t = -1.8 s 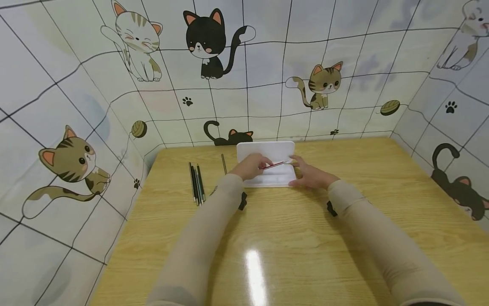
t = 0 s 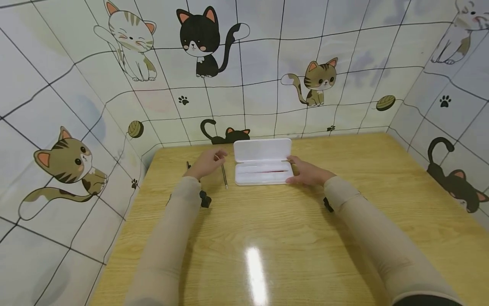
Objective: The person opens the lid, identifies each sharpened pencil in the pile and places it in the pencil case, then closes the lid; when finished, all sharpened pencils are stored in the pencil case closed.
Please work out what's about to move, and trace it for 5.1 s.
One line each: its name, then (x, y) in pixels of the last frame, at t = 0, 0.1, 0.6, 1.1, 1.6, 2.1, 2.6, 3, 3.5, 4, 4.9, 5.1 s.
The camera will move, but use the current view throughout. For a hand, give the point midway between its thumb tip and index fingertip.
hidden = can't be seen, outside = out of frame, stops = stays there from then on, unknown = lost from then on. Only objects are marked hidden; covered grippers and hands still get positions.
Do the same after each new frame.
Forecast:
dark green pencil: (199, 181) (199, 181) (199, 181) (202, 180) (207, 179) (209, 178) (208, 177) (208, 174) (208, 173) (212, 170) (223, 162) (226, 160)
left hand: (229, 156) (220, 155) (199, 167) (202, 172) (210, 177) (216, 173) (216, 172) (216, 169) (216, 166) (220, 164) (231, 155) (233, 153)

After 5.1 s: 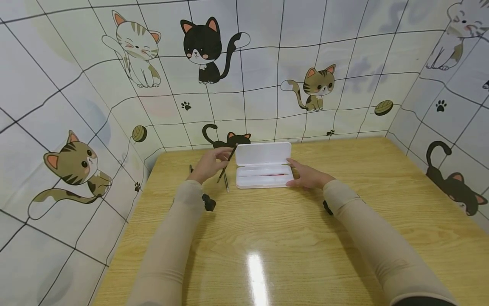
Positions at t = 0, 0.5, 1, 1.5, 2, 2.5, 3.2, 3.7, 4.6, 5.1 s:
dark green pencil: (227, 163) (233, 161) (239, 157) (245, 157) (247, 159) (251, 160) (257, 161) (260, 163) (263, 171) (263, 171)
left hand: (234, 156) (240, 152) (245, 150) (250, 153) (252, 155) (256, 159) (261, 162) (262, 165) (263, 166) (247, 165)

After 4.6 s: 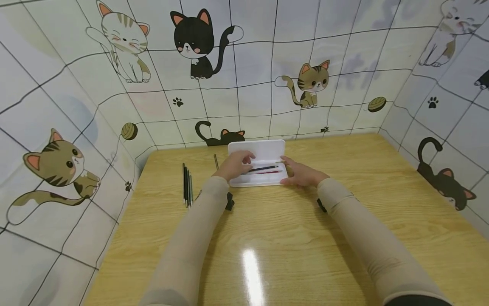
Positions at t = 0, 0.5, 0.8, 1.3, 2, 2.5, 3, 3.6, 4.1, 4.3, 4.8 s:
teal pencil: (192, 189) (192, 189) (192, 189) (192, 189) (195, 190) (208, 188) (206, 185) (203, 186) (201, 180) (201, 178) (201, 175)
left hand: (257, 163) (241, 163) (225, 160) (196, 163) (195, 176) (206, 183) (210, 186) (205, 187) (209, 172) stops

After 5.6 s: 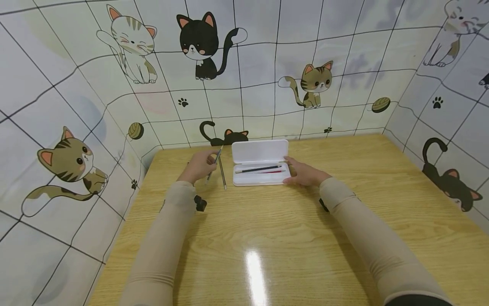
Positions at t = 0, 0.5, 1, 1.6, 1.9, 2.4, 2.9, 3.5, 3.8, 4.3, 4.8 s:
teal pencil: (214, 165) (222, 158) (231, 156) (238, 154) (240, 156) (241, 159) (246, 159) (249, 159) (257, 171) stops
left hand: (221, 159) (228, 154) (237, 151) (243, 151) (246, 154) (249, 157) (251, 160) (252, 161) (253, 163) (233, 157) (204, 158)

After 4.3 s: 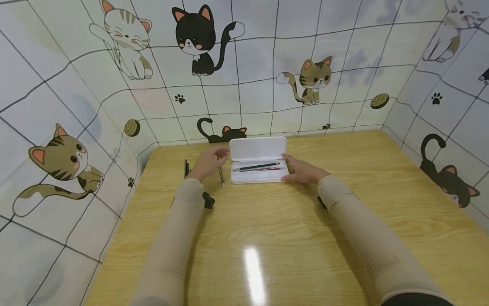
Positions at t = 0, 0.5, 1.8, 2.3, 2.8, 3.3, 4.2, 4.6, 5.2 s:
black pencil: (190, 182) (190, 182) (193, 191) (198, 190) (201, 187) (205, 186) (204, 180) (206, 173) (214, 161)
left hand: (231, 154) (202, 156) (201, 161) (206, 164) (208, 172) (209, 173) (214, 172) (212, 162) (219, 153)

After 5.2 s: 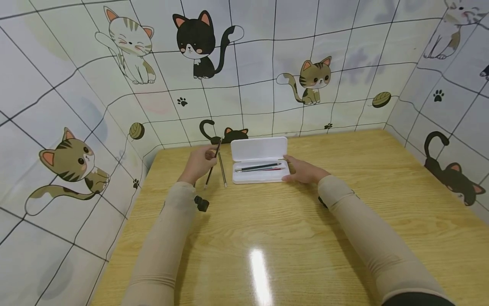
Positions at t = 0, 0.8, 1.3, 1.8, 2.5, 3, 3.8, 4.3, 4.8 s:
black pencil: (214, 162) (225, 154) (230, 149) (235, 148) (238, 150) (243, 150) (254, 152) (255, 154) (257, 155)
left hand: (221, 154) (230, 147) (235, 143) (238, 142) (242, 145) (248, 146) (257, 152) (259, 155) (260, 158)

